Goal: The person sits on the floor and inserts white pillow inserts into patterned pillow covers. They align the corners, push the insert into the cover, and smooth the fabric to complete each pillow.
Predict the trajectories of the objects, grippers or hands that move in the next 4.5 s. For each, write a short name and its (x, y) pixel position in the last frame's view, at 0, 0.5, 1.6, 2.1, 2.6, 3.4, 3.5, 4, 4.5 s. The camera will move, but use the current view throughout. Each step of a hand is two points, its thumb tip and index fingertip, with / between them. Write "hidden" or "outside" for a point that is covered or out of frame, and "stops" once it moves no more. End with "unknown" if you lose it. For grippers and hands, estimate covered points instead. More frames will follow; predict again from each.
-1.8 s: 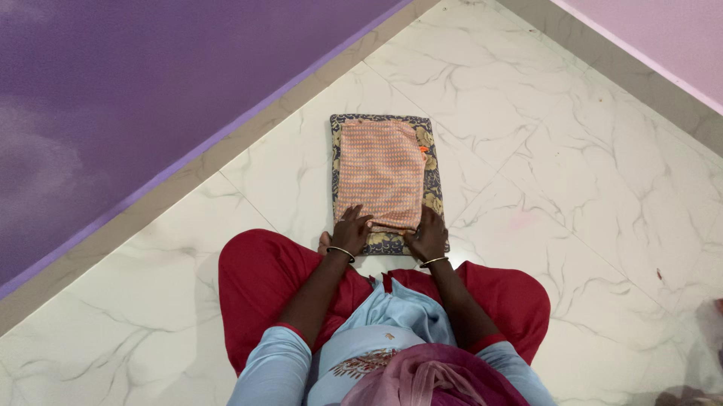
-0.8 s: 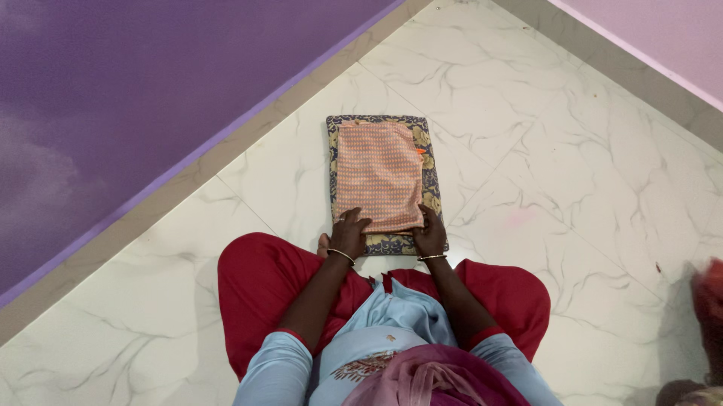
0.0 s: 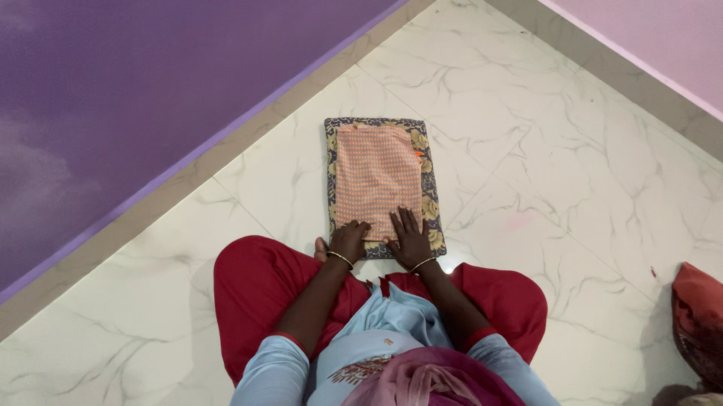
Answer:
left hand: (359, 243)/(367, 229) (364, 243)/(364, 237) (363, 244)/(364, 238) (371, 245)/(367, 231) (354, 227)/(345, 207) stops
right hand: (383, 239)/(392, 209) (404, 237)/(391, 220) (409, 236)/(397, 221) (409, 233)/(404, 215) (422, 221)/(438, 205) (429, 209)/(437, 202) (426, 209)/(435, 203) (405, 223)/(435, 205) (403, 227)/(436, 206)

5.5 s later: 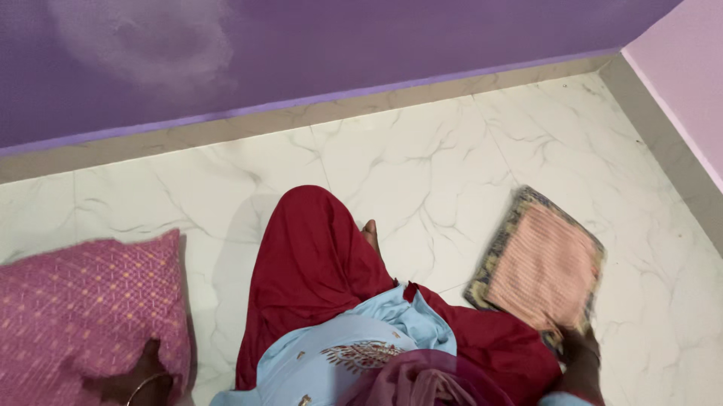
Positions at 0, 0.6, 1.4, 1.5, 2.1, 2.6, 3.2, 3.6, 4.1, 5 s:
peach checked cloth: (544, 267) (605, 331) (614, 316) stops
dark floral folded cloth: (535, 268) (599, 335) (607, 332) stops
pink patterned pillow cover: (90, 318) (230, 168) (233, 137) (274, 107) (409, 167) (450, 166) (481, 177) (483, 182) (477, 188) (485, 184)
white pillow insert: hidden hidden hidden hidden (342, 106) (381, 124) (423, 205) (426, 219) (433, 245) (444, 248)
left hand: (209, 329)/(163, 336) (276, 261)/(279, 240) (261, 124)/(219, 101) (307, 86)/(258, 65) (376, 146)/(375, 131) (377, 158)/(383, 151) (421, 217)/(420, 210) (398, 176)/(400, 173) (401, 187)/(406, 196) (424, 211)/(409, 218)
right hand: (556, 305)/(587, 312) (590, 359)/(604, 383) (481, 281)/(509, 265) (487, 277)/(514, 265) (486, 277)/(516, 264) (448, 213)/(477, 195) (437, 252)/(447, 238) (453, 250)/(455, 251) (480, 260)/(479, 255) (497, 259)/(494, 265)

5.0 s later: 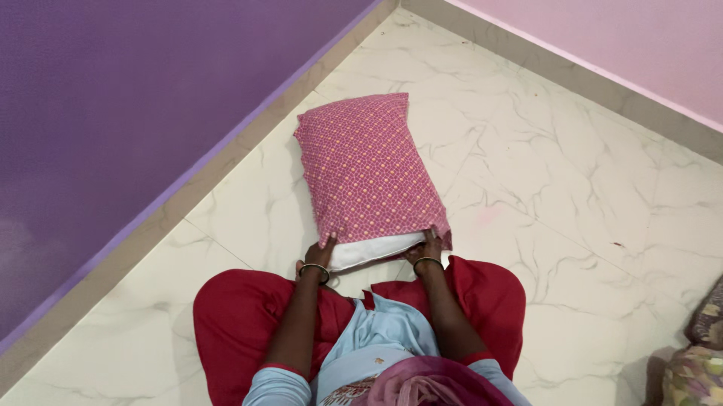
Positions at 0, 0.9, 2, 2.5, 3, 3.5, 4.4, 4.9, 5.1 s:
pink patterned pillow cover: (368, 171) (361, 170) (335, 156) (324, 158) (319, 158) (312, 157) (305, 174) stops
white pillow insert: (375, 248) (347, 252) (369, 226) (381, 220) (383, 216) (374, 221) (370, 240) (365, 244) (363, 245)
left hand: (335, 232)/(330, 243) (417, 248)/(416, 224) (354, 199)/(357, 177) (323, 236)/(343, 209) (345, 267)/(335, 218) (326, 253)/(317, 216) (323, 245)/(330, 233) (350, 257)/(344, 233) (379, 241)/(370, 215)
right hand: (421, 225)/(422, 231) (410, 226)/(417, 212) (411, 236)/(414, 222) (340, 291)/(340, 247) (363, 257)/(363, 238) (377, 258)/(371, 241) (412, 235)/(436, 227) (395, 246)/(406, 226) (394, 253)/(401, 228)

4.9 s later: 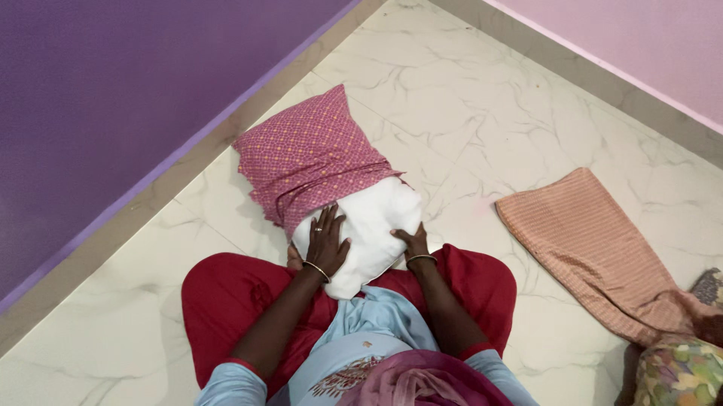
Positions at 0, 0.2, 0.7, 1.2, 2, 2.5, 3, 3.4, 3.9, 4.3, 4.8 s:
pink patterned pillow cover: (313, 156) (313, 156) (311, 158) (275, 159) (273, 158) (276, 148) (273, 156) (280, 150) (285, 145) (288, 150) (286, 161)
white pillow insert: (364, 229) (362, 230) (364, 237) (362, 216) (358, 199) (350, 207) (338, 215) (354, 186) (367, 185) (369, 195) (363, 199)
left hand: (349, 241)/(343, 217) (378, 226)/(370, 200) (396, 180)/(393, 173) (336, 191)/(330, 167) (300, 223)/(311, 188) (280, 208)/(289, 179) (242, 199)/(252, 172) (279, 222)/(272, 175) (291, 209)/(275, 173) (276, 207)/(272, 172) (255, 202)/(254, 174)
right hand: (394, 232)/(405, 213) (393, 239)/(400, 215) (393, 257)/(393, 228) (403, 236)/(434, 216) (350, 242)/(340, 217) (364, 250)/(353, 232) (400, 259)/(383, 244) (385, 235)/(400, 192) (309, 227)/(324, 173) (331, 208)/(321, 183) (372, 224)/(353, 213)

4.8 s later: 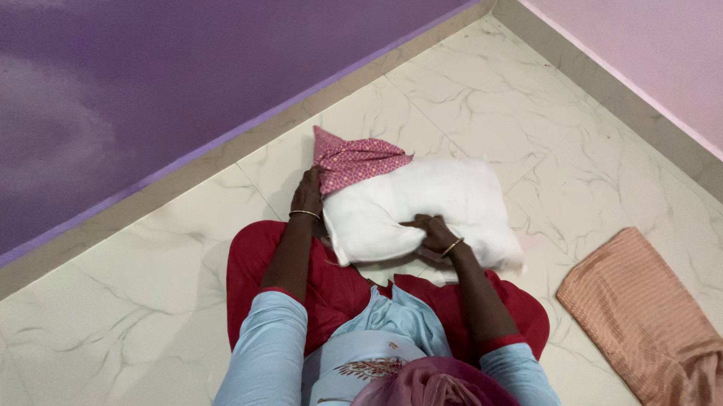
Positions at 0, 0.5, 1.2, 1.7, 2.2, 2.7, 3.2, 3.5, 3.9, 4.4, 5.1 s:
pink patterned pillow cover: (354, 159) (360, 185) (335, 172) (330, 108) (438, 183) (417, 208) (376, 170) (382, 169) (390, 189) (401, 198) (404, 205)
white pillow insert: (418, 212) (445, 210) (466, 185) (434, 219) (450, 218) (440, 207) (415, 199) (410, 190) stops
left hand: (315, 189)/(322, 164) (341, 234)/(328, 187) (295, 178)/(281, 179) (356, 105)/(324, 71) (401, 139)/(374, 119) (372, 237)/(357, 212) (351, 192)/(336, 174) (360, 197)/(341, 183) (330, 184)/(330, 185) (335, 192)/(334, 191) (381, 212)/(368, 212)
right hand: (419, 238)/(404, 223) (374, 262)/(399, 225) (426, 268)/(448, 226) (355, 261)/(364, 224) (449, 234)/(448, 216) (523, 230)/(542, 233) (455, 245)/(465, 255) (417, 251)/(438, 226) (462, 223)/(463, 217) (511, 200)/(517, 192) (475, 234)/(490, 221)

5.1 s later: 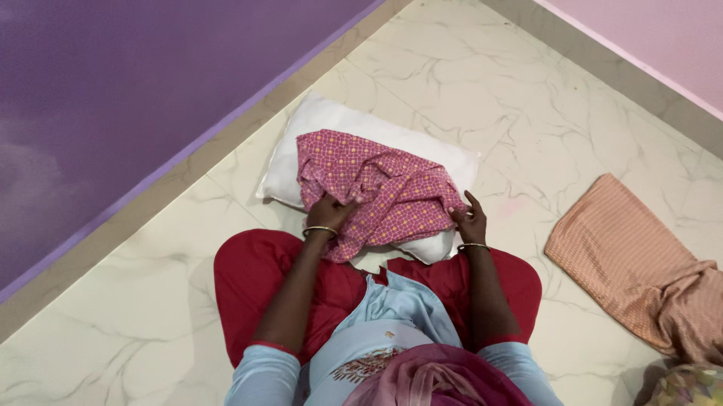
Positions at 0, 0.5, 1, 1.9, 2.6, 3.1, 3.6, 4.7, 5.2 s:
pink patterned pillow cover: (376, 192) (340, 205) (386, 216) (497, 50) (399, 182) (397, 184) (414, 214) (367, 184) (388, 114)
left hand: (353, 204)/(341, 205) (259, 154)/(267, 151) (244, 156)/(257, 168) unknown
right hand: (451, 209)/(464, 193) (429, 258)/(434, 246) (528, 243)/(536, 239) (685, 119)/(675, 115) (421, 255)/(413, 249) (436, 283)/(429, 262) (553, 317)/(552, 284) (546, 153)/(536, 131) (578, 173)/(590, 140)

